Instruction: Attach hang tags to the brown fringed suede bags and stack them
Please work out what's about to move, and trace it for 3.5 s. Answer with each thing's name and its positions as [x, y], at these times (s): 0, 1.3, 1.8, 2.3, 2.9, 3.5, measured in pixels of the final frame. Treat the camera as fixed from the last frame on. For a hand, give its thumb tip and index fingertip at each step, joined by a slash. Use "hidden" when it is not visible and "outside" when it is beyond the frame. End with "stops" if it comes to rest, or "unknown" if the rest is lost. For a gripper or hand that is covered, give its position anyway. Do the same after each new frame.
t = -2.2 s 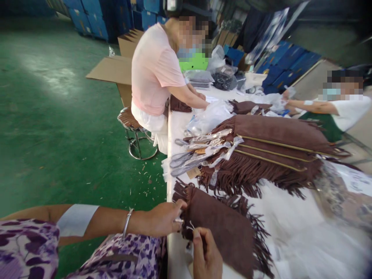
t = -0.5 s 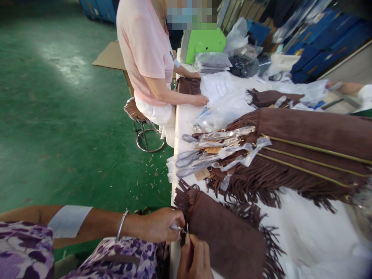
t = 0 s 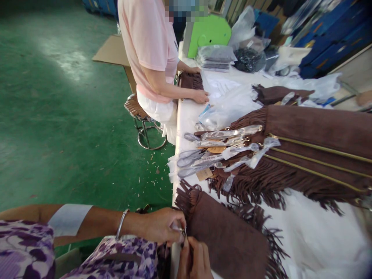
kraft hang tag with white string: hidden hidden hidden hidden [170, 239] [168, 247]
left hand: [182, 238]/[185, 234] [183, 229]/[179, 234] [177, 224]/[175, 228] [174, 212]/[178, 216] [188, 208]/[187, 213] [187, 228]/[186, 226]

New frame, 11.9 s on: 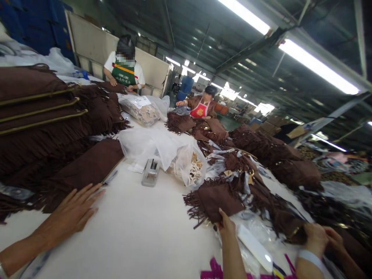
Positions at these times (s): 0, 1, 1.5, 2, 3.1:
brown fringed suede bag: [87, 172] [81, 168] stops
brown fringed suede bag: hidden outside outside [90, 232] [95, 208]
left hand: [94, 208]/[102, 192] outside/[85, 265] outside [26, 238]/[42, 223] [29, 235]/[41, 229]

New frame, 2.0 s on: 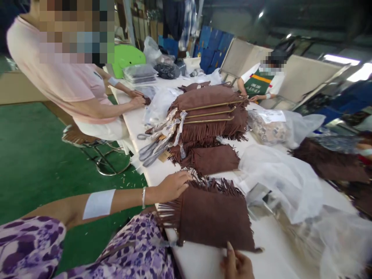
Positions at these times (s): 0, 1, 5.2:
brown fringed suede bag: [214, 219] [223, 203] [216, 203]
left hand: [188, 187]/[194, 184] [193, 189]/[197, 190] [183, 241]/[177, 248]

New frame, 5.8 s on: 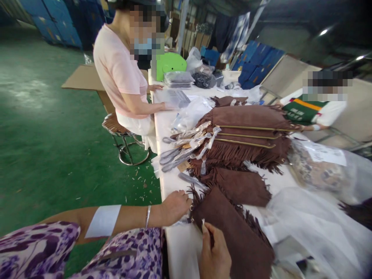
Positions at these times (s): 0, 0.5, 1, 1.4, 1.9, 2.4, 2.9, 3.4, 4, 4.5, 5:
brown fringed suede bag: [232, 232] [229, 227] [231, 227] [229, 227] [228, 229] [227, 232] [227, 232] [225, 232] [226, 234] [226, 235] [224, 239]
kraft hang tag with white string: hidden hidden hidden hidden hidden hidden hidden [167, 251] [176, 250] [177, 252] [176, 255]
left hand: [188, 210]/[187, 206] [178, 219]/[185, 217] [180, 223]/[184, 209] [182, 213]/[182, 219] [182, 231]/[182, 226] [182, 237]/[185, 236] [180, 232]/[183, 231] [180, 212]/[186, 210] [187, 226]/[187, 222] [185, 226]/[184, 225] [183, 226]/[189, 233]
right hand: [207, 230]/[205, 226] [196, 219]/[191, 219] [196, 222]/[189, 222] [190, 218]/[187, 220] [190, 227]/[184, 230] [190, 238]/[190, 231] [189, 241]/[188, 231] [190, 238]/[189, 229] [191, 226]/[189, 228] [192, 229]/[189, 229] [187, 239]/[190, 235]

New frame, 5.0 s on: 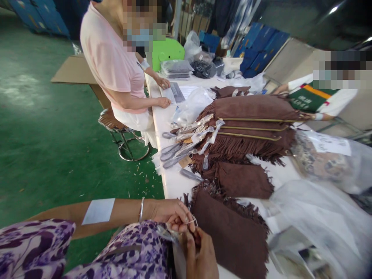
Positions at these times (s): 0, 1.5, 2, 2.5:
brown fringed suede bag: [229, 234] [231, 242] [247, 228] [267, 211]
kraft hang tag with white string: [181, 252] [180, 224] [158, 219] hidden
left hand: [188, 223]/[194, 229] [175, 229]/[183, 221] [179, 216]/[191, 197] [212, 216]/[235, 205]

